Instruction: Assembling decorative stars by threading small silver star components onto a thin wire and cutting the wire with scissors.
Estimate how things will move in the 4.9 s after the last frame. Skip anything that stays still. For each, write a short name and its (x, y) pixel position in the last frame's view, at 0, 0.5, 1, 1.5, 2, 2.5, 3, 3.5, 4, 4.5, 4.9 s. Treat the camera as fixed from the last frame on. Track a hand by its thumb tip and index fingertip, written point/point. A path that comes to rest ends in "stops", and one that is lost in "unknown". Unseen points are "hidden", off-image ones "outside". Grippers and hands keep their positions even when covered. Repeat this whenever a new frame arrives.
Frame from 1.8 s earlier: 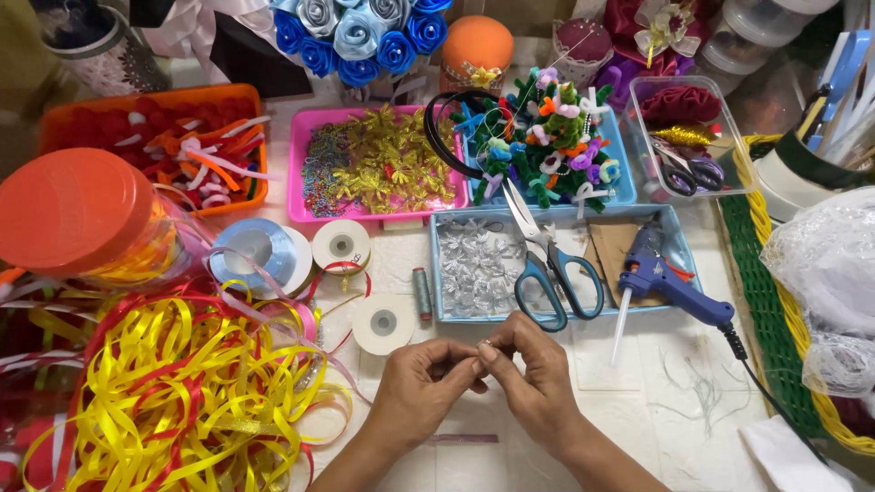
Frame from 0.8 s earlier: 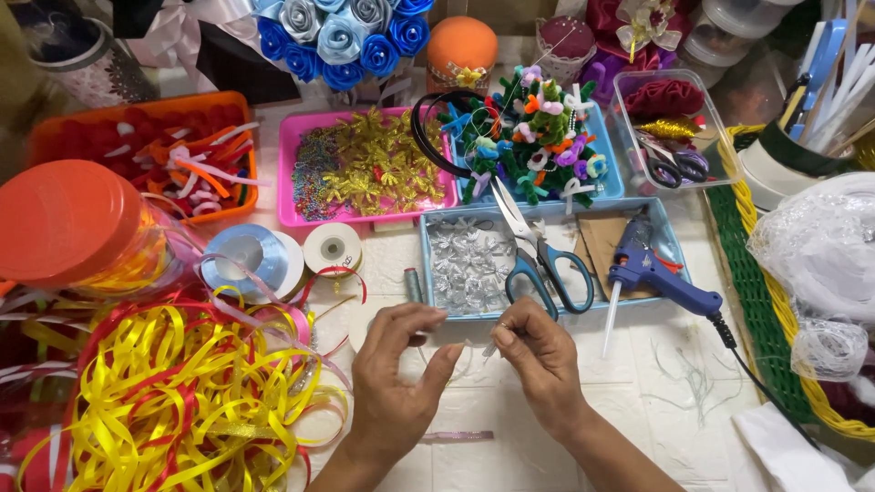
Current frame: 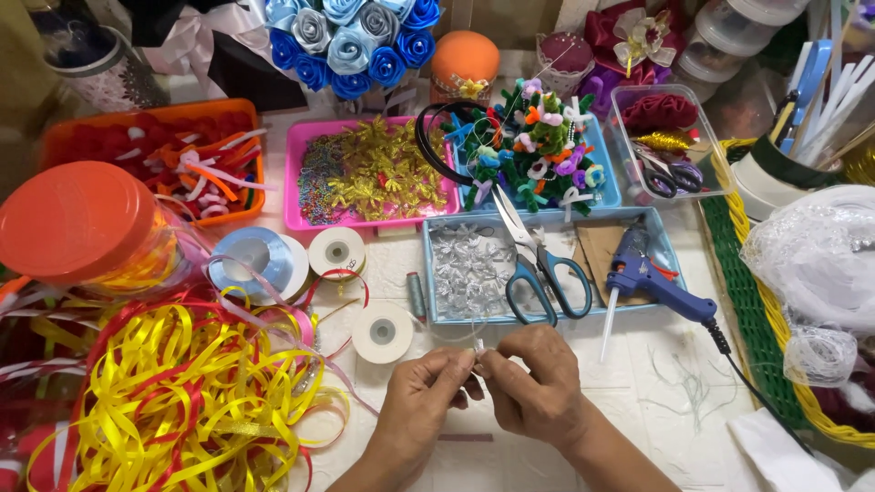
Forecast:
blue-handled scissors: (535, 256) (535, 256) (535, 256) (535, 256) (535, 256) (535, 256) (528, 246) (577, 250) (550, 398) (529, 405) (528, 404)
small silver ribbon star piece: (479, 350) (462, 344) (465, 367) (473, 384) (480, 383) (489, 392) (495, 364) (474, 356) (471, 337) (482, 341) (486, 348)
left hand: (469, 355)/(487, 379) (467, 362)/(471, 352) (470, 370)/(474, 385) (476, 392)/(475, 403) (480, 396)/(484, 404) (492, 405)/(488, 415) (497, 379)/(487, 390) (474, 371)/(466, 386) (472, 343)/(463, 359) (483, 347)/(476, 357) (486, 359)/(483, 368)
right hand: (490, 363)/(485, 358) (512, 423)/(466, 348) (531, 321)/(532, 300) (543, 293)/(563, 264) (494, 372)/(478, 361) (560, 282)/(562, 280) (541, 272)/(559, 264) (605, 283)/(592, 282) (605, 448)/(567, 398) (570, 438)/(528, 405) (571, 444)/(536, 441)

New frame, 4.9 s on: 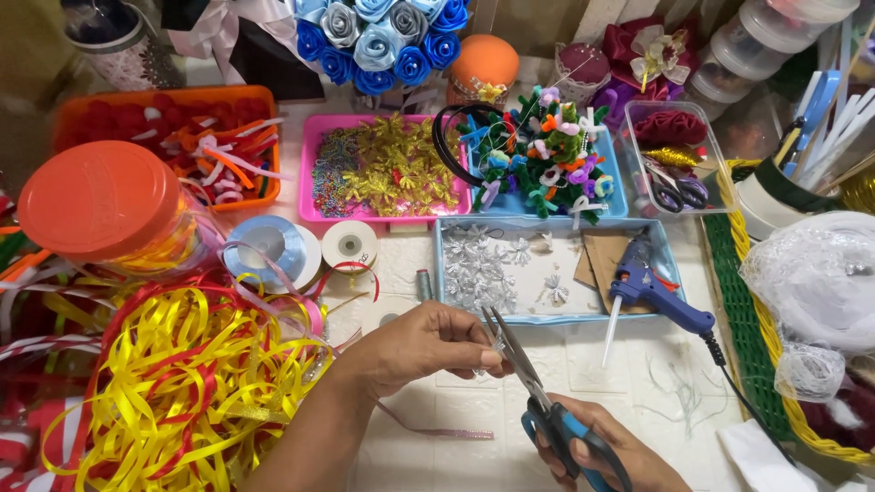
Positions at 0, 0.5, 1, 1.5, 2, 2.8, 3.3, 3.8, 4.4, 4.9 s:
blue-handled scissors: (541, 402) (541, 399) (540, 398) (571, 344) (544, 268) (551, 259) stops
small silver ribbon star piece: (498, 347) (499, 349) (498, 349) (491, 332) (492, 324) (501, 330) stops
left hand: (498, 357)/(493, 366) (499, 361)/(498, 367) (498, 360)/(497, 366) (494, 343)/(491, 355) (494, 325)/(492, 332) (499, 341)/(505, 340) (494, 340)/(497, 338) (488, 327)/(496, 335) (492, 334)/(496, 344) (486, 328)/(487, 341)
right hand: (574, 443)/(537, 439) (568, 438)/(540, 440) (567, 435)/(545, 439) (579, 380)/(573, 381) (555, 300)/(573, 294) (505, 311)/(518, 325) (519, 306)/(526, 320) (516, 307)/(526, 326) stops

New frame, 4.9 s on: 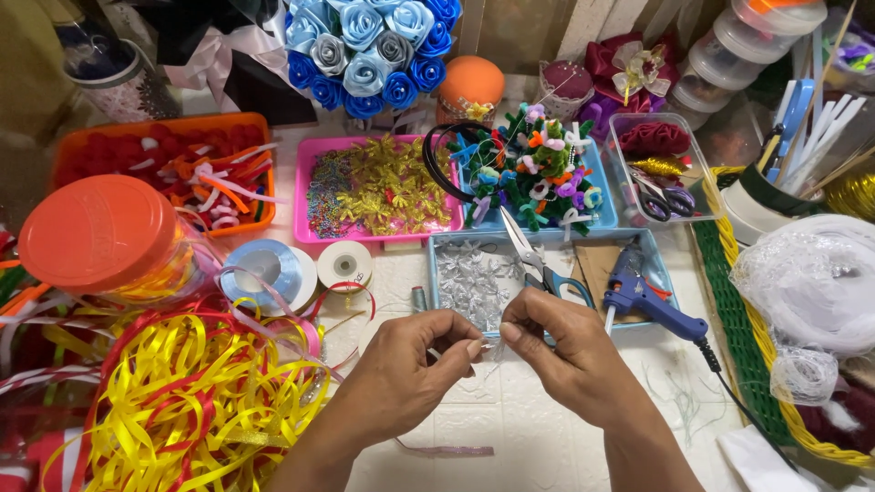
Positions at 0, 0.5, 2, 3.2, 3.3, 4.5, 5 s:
small silver ribbon star piece: (492, 346) (496, 347) (489, 350) (492, 356) (492, 356) (378, 316) (339, 320)
left hand: (478, 344)/(480, 356) (486, 347)/(489, 354) (485, 361)/(488, 356) (491, 370)/(499, 364) (491, 368)/(500, 362) (379, 331)/(387, 317) (343, 333)/(347, 316)
right hand: (503, 325)/(515, 341) (505, 326)/(516, 341) (492, 337)/(503, 347) (504, 344)/(514, 359) (504, 343)/(514, 358) (500, 339)/(495, 327) (551, 325)/(543, 314)

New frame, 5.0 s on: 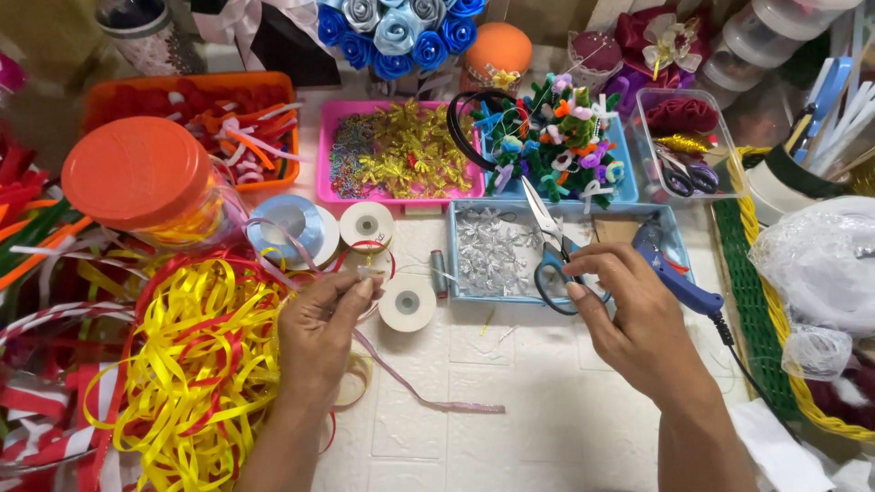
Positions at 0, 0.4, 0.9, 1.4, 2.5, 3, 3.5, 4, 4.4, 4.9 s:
small spool of grey thread: (439, 273) (439, 273) hidden hidden (498, 273) (562, 254) (580, 252) (469, 253) (452, 259) (427, 269)
small silver ribbon star piece: (364, 273) (338, 269) (352, 270) (356, 271) (490, 310) (546, 316) (494, 297) (472, 282) (458, 261) (411, 234)
left hand: (368, 286)/(371, 270) (344, 278)/(355, 273) (355, 279)/(365, 276) (358, 281)/(369, 275) (484, 314)/(489, 311) (541, 326)/(547, 321) (495, 310)/(495, 319) (464, 289)/(472, 296) (456, 273)/(463, 281) (412, 248)/(422, 251)
right hand: (574, 284)/(566, 275) (463, 247)/(461, 244) (435, 264)/(446, 247) (443, 280)/(446, 262) (511, 263)/(502, 242) (579, 239)/(573, 229) (591, 238)/(584, 235) (464, 245)/(457, 236) (453, 238)/(415, 236) (498, 232)/(489, 250)

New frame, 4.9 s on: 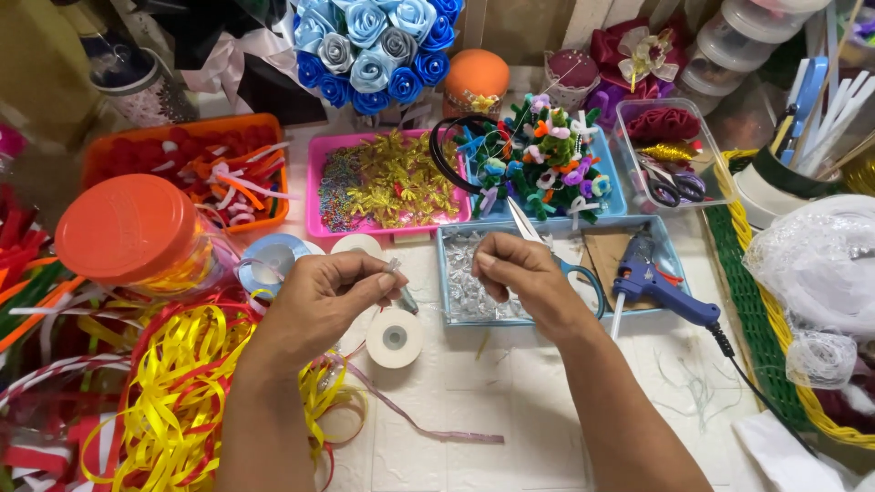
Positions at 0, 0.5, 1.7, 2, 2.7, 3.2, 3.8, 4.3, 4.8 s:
small silver ribbon star piece: (392, 267) (452, 293) (431, 288) (415, 278) (359, 246) (352, 240) (339, 232) (337, 226) (365, 244)
left hand: (394, 280)/(406, 281) (450, 302)/(459, 299) (433, 299)/(447, 302) (418, 291)/(433, 296) (365, 261)/(384, 262) (360, 254)/(377, 254) (350, 246)/(365, 247) (346, 240)/(357, 234) (362, 247)/(362, 256)
right hand: (481, 256)/(474, 275) (510, 250)/(498, 272) (458, 268)/(426, 265) (449, 274)/(415, 283) (415, 314)/(398, 319) (424, 304)/(416, 315) (442, 283)/(435, 291) (472, 280)/(463, 286) (541, 302)/(521, 305)

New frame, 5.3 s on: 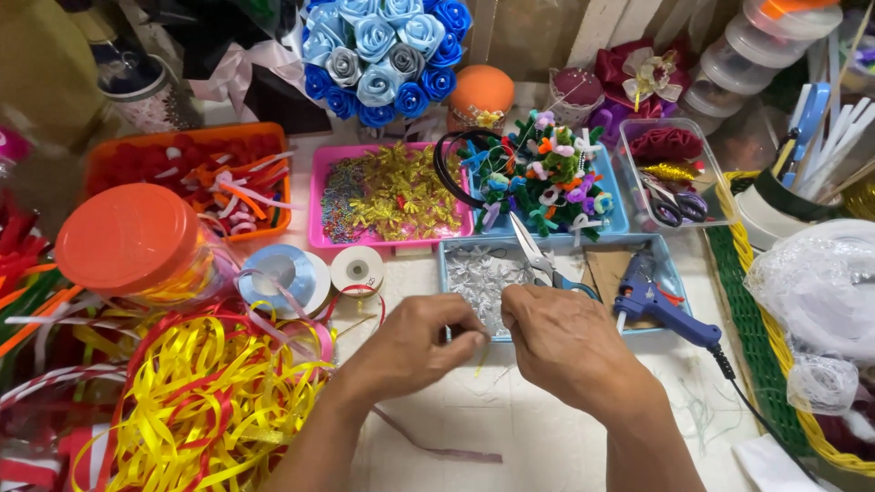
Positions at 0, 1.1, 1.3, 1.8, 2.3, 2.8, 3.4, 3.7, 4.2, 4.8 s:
blue-handled scissors: (545, 273) (545, 273) (545, 273) (545, 273) (553, 279) (555, 274) (560, 348) (505, 353) (502, 348) (564, 284)
small silver ribbon star piece: (483, 336) (458, 307) (460, 319) (482, 335) (413, 263) (394, 255) (374, 255) (384, 260) (387, 261) (427, 287)
left hand: (475, 338)/(477, 347) (456, 311)/(461, 312) (458, 324)/(464, 324) (478, 342)/(486, 347) (421, 275)/(432, 274) (402, 267)/(415, 266) (379, 273)/(392, 273) (391, 279)/(405, 279) (393, 278)/(405, 279) (427, 300)/(435, 308)
right hand: (528, 322)/(524, 328) (512, 270)/(503, 282) (498, 286)/(486, 301) (519, 269)/(482, 274) (568, 299)/(569, 285) (576, 312)/(578, 287) (578, 405)/(582, 379) (529, 389)/(551, 364) (524, 371)/(548, 365) (559, 306)/(586, 318)

